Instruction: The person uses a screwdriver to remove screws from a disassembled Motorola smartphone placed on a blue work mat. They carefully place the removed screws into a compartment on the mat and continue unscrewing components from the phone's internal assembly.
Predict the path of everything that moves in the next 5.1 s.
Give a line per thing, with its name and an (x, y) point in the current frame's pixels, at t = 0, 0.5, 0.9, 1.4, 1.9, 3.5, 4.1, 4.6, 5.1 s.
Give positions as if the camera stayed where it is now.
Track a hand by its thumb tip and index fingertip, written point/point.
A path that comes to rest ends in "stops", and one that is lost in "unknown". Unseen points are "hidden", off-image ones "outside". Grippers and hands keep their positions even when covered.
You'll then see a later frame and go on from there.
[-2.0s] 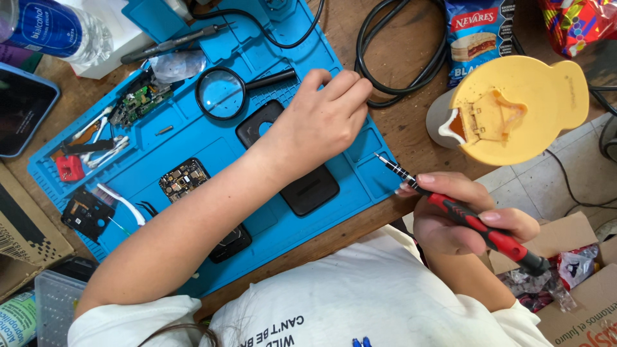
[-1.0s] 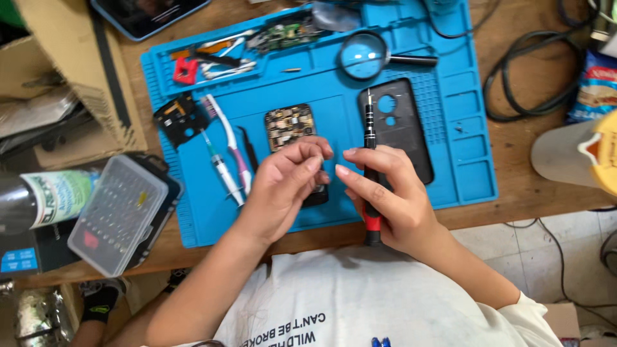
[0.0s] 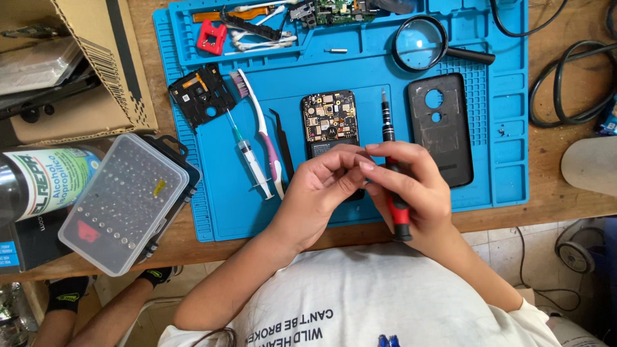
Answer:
red and black precision screwdriver: (393, 170) (397, 167) (396, 168) (405, 174) (490, 195) (529, 262) (485, 297) (481, 297) (490, 290)
left hand: (365, 168)/(373, 170) (376, 177)/(374, 173) (373, 175)/(373, 174) (367, 172)/(373, 173) (359, 171)/(364, 174) (501, 124)/(498, 125) (501, 120)/(498, 129) (501, 120)/(499, 129) (507, 122)/(503, 129)
right hand: (372, 180)/(362, 165) (373, 192)/(368, 166) (371, 195)/(365, 169) (394, 196)/(390, 150) (570, 239)/(563, 185) (605, 298)/(573, 285) outside/(520, 319) outside/(526, 324) outside/(539, 318)

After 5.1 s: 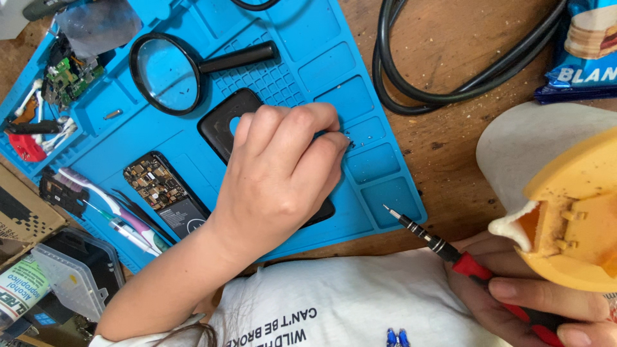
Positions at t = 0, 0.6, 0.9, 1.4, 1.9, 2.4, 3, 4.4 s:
red and black precision screwdriver: (472, 268) (468, 267) (468, 267) (473, 265) (320, 210) (117, 259) (83, 257) (173, 338)
left hand: (333, 131)/(327, 145) (332, 127)/(335, 156) (337, 125)/(336, 147) (320, 152)/(314, 158) (185, 253)/(200, 253) (122, 280)/(134, 277) (121, 249)/(135, 241) (111, 246)/(113, 250)
right hand: outside/(537, 302) outside/(539, 302) outside/(531, 304) outside/(541, 312) (309, 293)/(295, 277) (157, 302)/(118, 290) (136, 287)/(83, 281) outside

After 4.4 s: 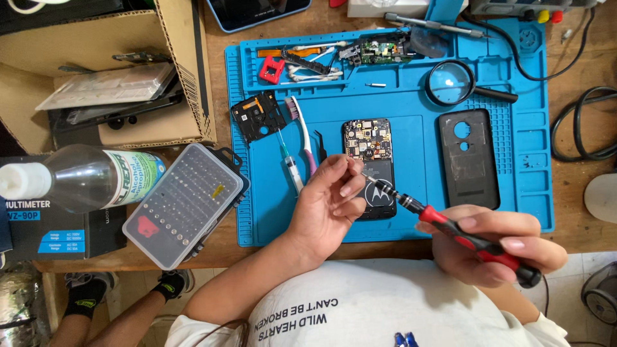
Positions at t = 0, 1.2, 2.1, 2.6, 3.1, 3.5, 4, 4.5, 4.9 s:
red and black precision screwdriver: (451, 229) (484, 259) (579, 275) (576, 267) (576, 263) stops
left hand: (346, 164)/(347, 167) (382, 174)/(384, 171) (540, 154)/(541, 156) (520, 154)/(514, 159) (511, 149)/(512, 168) (522, 152)/(521, 171) (510, 173)/(516, 166) (521, 170)/(516, 166) (554, 162)/(545, 168)
right hand: (512, 279)/(513, 247) (554, 332)/(548, 293) outside outside outside outside outside outside outside

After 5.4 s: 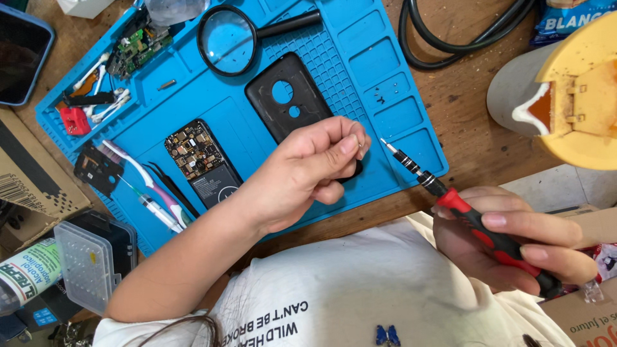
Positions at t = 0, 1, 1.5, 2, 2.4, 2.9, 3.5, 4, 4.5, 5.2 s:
red and black precision screwdriver: (467, 212) (439, 227) (435, 225) (435, 225) (433, 224) (426, 220) (283, 258) (189, 279) (186, 265) (211, 268)
tiny screw: (362, 145) (344, 162) (342, 160) (344, 158) (342, 158) (333, 155) (215, 209) (180, 213) (157, 216) (173, 213)
left hand: (358, 140)/(361, 156) (339, 156)/(345, 168) (337, 153)/(343, 160) (338, 153)/(341, 160) (337, 152)/(340, 160) (328, 155)/(332, 160) (207, 207)/(217, 211) (174, 215)/(186, 215) (150, 218)/(167, 237) (164, 205)/(175, 211)
right hand: (543, 297)/(530, 253) (509, 315)/(506, 264) (504, 313)/(503, 264) (502, 313)/(503, 262) (502, 312)/(501, 263) (484, 292)/(495, 249) (290, 272)/(304, 268) (193, 297)/(203, 288) (189, 287)/(201, 272) (214, 286)/(224, 278)

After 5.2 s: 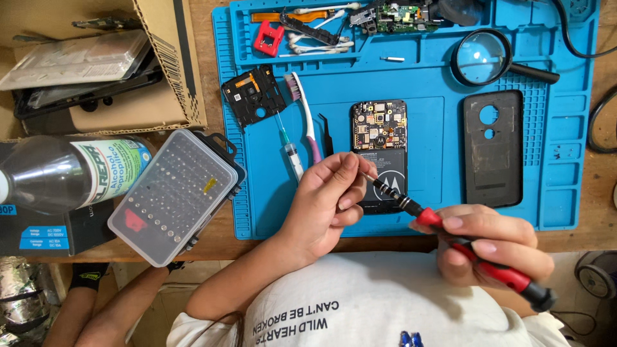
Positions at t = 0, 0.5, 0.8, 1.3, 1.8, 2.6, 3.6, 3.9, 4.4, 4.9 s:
red and black precision screwdriver: (451, 236) (448, 230) (450, 229) (453, 227) (492, 217) (455, 162) (458, 180) (430, 157) (435, 163) (406, 123)
tiny screw: (362, 173) (363, 166) (365, 167) (364, 165) (392, 168) (369, 133) (376, 146) (362, 130) (366, 134) hidden
left hand: (356, 160)/(367, 171) (357, 159)/(373, 169) (357, 160)/(371, 166) (358, 162)/(372, 165) (320, 155)/(338, 156) (337, 220)/(304, 233) (342, 220)/(314, 226) (344, 221)/(316, 227) (344, 222)/(311, 228) (332, 211)/(297, 223)
right hand: (454, 255)/(488, 248) (448, 250)/(483, 245) (452, 248)/(488, 244) (460, 246)/(494, 243) (515, 246)/(539, 231) (462, 127)/(436, 145) (506, 184)/(458, 226) (466, 140)/(416, 145) (466, 157)/(422, 170) (371, 129)/(394, 109)

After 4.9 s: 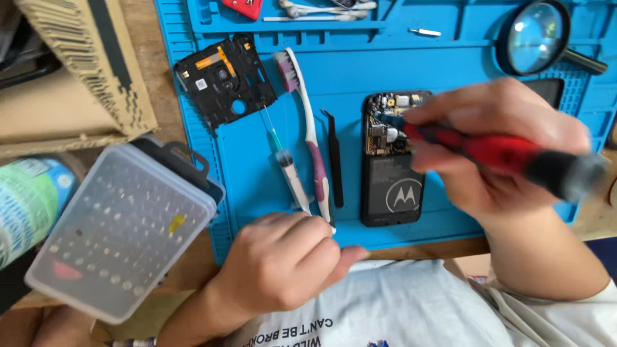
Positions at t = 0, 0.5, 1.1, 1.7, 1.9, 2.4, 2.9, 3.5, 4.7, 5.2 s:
red and black precision screwdriver: (477, 147) (465, 146) (473, 147) (482, 148) (485, 148) (474, 140) (475, 141) (475, 141) hidden hidden
left hand: (362, 255)/(312, 265) (516, 155)/(597, 150) (553, 184)/outside (553, 161)/(609, 153) (588, 165)/outside (572, 143)/(613, 142) (564, 133)/(612, 133) (548, 133)/(605, 111) (486, 199)/(543, 168) (510, 180)/(562, 139)
right hand: (421, 147)/(458, 121) (432, 99)/(436, 101) (419, 140)/(458, 107) (416, 119)/(471, 94) (423, 134)/(447, 111) (400, 136)/(437, 97) (406, 128)/(468, 85) (410, 133)/(485, 92) (446, 147)/(420, 127) (434, 116)/(472, 96)

